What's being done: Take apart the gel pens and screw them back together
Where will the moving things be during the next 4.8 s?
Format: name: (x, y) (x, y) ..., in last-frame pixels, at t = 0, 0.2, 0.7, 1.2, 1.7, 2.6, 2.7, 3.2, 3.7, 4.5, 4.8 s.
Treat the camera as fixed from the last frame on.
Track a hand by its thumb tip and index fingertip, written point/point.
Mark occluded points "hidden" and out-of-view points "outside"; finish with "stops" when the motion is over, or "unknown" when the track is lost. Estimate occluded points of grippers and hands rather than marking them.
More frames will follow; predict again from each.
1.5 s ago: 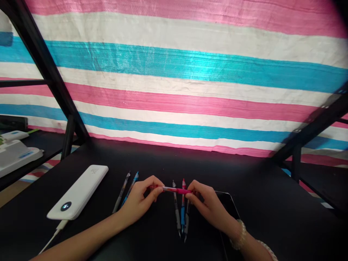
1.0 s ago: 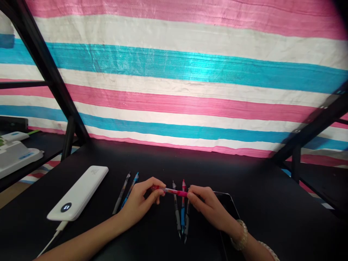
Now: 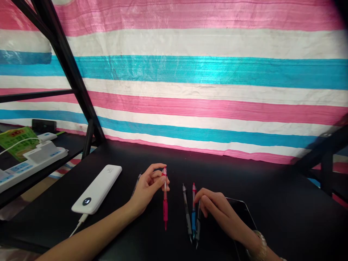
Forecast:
red gel pen with pink grip: (165, 198) (164, 199) (164, 197) (163, 195) (153, 181) (141, 199) (148, 188) stops
black gel pen with gray grip: (187, 212) (187, 212) (187, 212) (187, 212) (187, 212) (187, 212) (187, 212) (187, 212) (179, 217) (177, 227) (174, 198)
left hand: (167, 176)/(166, 168) (167, 176)/(166, 170) (167, 175)/(166, 168) (167, 174)/(165, 167) (157, 164)/(156, 153) (153, 178)/(156, 172) (153, 178)/(154, 172) (175, 209)/(188, 205) (181, 212)/(181, 215) (182, 224)/(190, 227) (179, 203)/(178, 204)
right hand: (199, 194)/(196, 207) (199, 194)/(195, 208) (197, 197)/(195, 209) (195, 200)/(196, 212) (194, 200)/(197, 213) (193, 202)/(197, 214) (193, 202)/(197, 213) (195, 197)/(197, 209) (195, 197)/(198, 209) (194, 207)/(184, 201) (195, 200)/(195, 208)

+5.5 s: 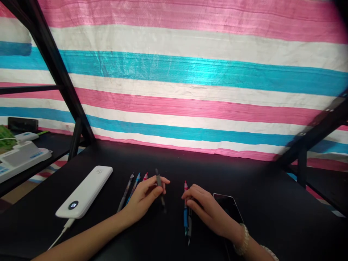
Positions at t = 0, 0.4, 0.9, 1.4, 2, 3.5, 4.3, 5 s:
black gel pen with gray grip: (160, 189) (170, 205) (171, 205) (174, 200) (173, 199) (175, 196) (179, 192) (178, 193)
left hand: (164, 188)/(169, 185) (172, 204)/(179, 195) (171, 206)/(167, 209) (173, 205)/(171, 207) (169, 202)/(173, 202) (168, 199)/(172, 200) (168, 196)/(170, 200) (168, 196)/(171, 197)
right hand: (187, 199)/(184, 204) (184, 205)/(182, 212) (189, 202)/(190, 212) (188, 197)/(188, 202) (187, 197)/(187, 197) (188, 192)/(190, 195) (202, 186)/(202, 185) (196, 189)/(198, 189)

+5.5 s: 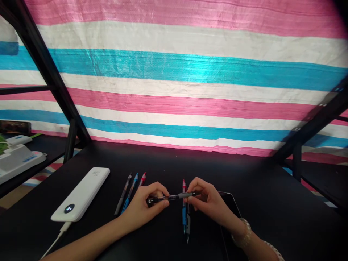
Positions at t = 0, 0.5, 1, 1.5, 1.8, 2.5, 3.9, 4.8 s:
black gel pen with gray grip: (173, 197) (171, 186) (168, 183) (168, 180) (169, 182) (172, 190) (170, 193) (174, 195)
left hand: (168, 200)/(168, 199) (159, 184)/(158, 183) (154, 179)/(154, 177) (156, 180)/(155, 179) (157, 180)/(156, 180) (166, 190)/(162, 190) (167, 191)/(166, 190) (173, 195)/(171, 194)
right hand: (184, 198)/(190, 195) (185, 192)/(190, 193) (192, 186)/(193, 187) (195, 182)/(197, 184) (195, 183)/(197, 185) (188, 191)/(189, 192) (185, 197)/(184, 202) (185, 197)/(184, 199)

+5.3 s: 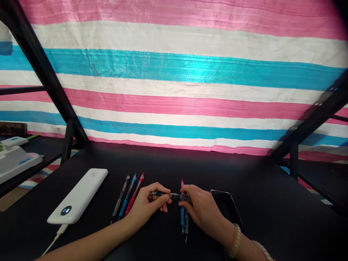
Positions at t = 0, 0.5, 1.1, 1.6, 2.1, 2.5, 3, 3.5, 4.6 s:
black gel pen with gray grip: (173, 195) (174, 197) (175, 198) (175, 195) (178, 192) (175, 193) (172, 191) (172, 194) (153, 196)
left hand: (172, 195)/(170, 194) (172, 197)/(171, 195) (173, 198)/(171, 196) (169, 195)/(173, 193) (160, 186)/(172, 186) (165, 189)/(172, 188) (163, 186)/(169, 185) (163, 190)/(169, 189) (154, 173)/(152, 166)
right hand: (183, 195)/(181, 196) (182, 196)/(181, 197) (185, 195)/(183, 201) (182, 195)/(181, 199) (186, 192)/(183, 196) (186, 195)/(184, 197) (185, 194)/(185, 196) (185, 194)/(188, 205) (190, 184)/(187, 192)

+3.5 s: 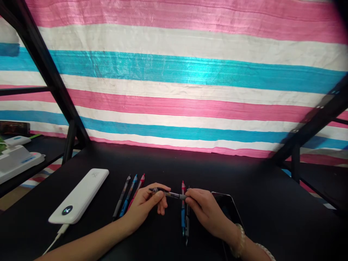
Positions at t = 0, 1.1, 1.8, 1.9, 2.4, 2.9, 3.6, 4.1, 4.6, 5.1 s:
black gel pen with gray grip: (172, 195) (148, 200) (145, 200) (145, 199) (141, 193) (143, 195) (132, 202) (145, 181) stops
red gel pen with blue grip: (183, 208) (183, 208) (183, 208) (183, 208) (183, 208) (183, 208) (183, 208) (183, 208) (166, 206) (167, 197)
left hand: (164, 191)/(170, 190) (155, 174)/(152, 167) (153, 172)/(153, 166) (153, 172)/(152, 166) (149, 167)/(149, 162) (153, 170)/(152, 164) (148, 179)/(153, 171) (174, 222)/(188, 217) (173, 212)/(181, 216) (169, 199)/(172, 195)
right hand: (185, 196)/(189, 207) (191, 186)/(187, 193) (189, 188)/(188, 197) (188, 189)/(187, 197) (187, 191)/(186, 200) (187, 191)/(186, 201) (187, 191)/(186, 200) (196, 184)/(192, 188) (186, 198)/(186, 203) (185, 195)/(186, 205)

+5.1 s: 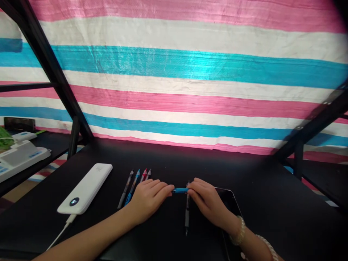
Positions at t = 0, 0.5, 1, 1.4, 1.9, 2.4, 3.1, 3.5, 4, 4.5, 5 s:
red gel pen with blue grip: (170, 191) (171, 196) (174, 191) (173, 188) (174, 185) (174, 186) (174, 185) (176, 182) (176, 181) stops
left hand: (171, 192)/(175, 189) (171, 196)/(171, 201) (167, 195)/(173, 191) (166, 190)/(172, 189) (166, 185)/(167, 185) (167, 186)/(168, 186) (166, 185)/(166, 185) (164, 181)/(164, 183) (163, 179)/(163, 180) (164, 179)/(163, 181) (162, 177)/(162, 179)
right hand: (187, 190)/(188, 199) (186, 191)/(187, 202) (190, 184)/(194, 197) (191, 182)/(194, 195) (192, 180)/(195, 193) (190, 183)/(194, 194) (189, 182)/(192, 189) (199, 180)/(200, 180) (204, 178)/(204, 179) (201, 180)/(200, 180) (204, 177)/(205, 178)

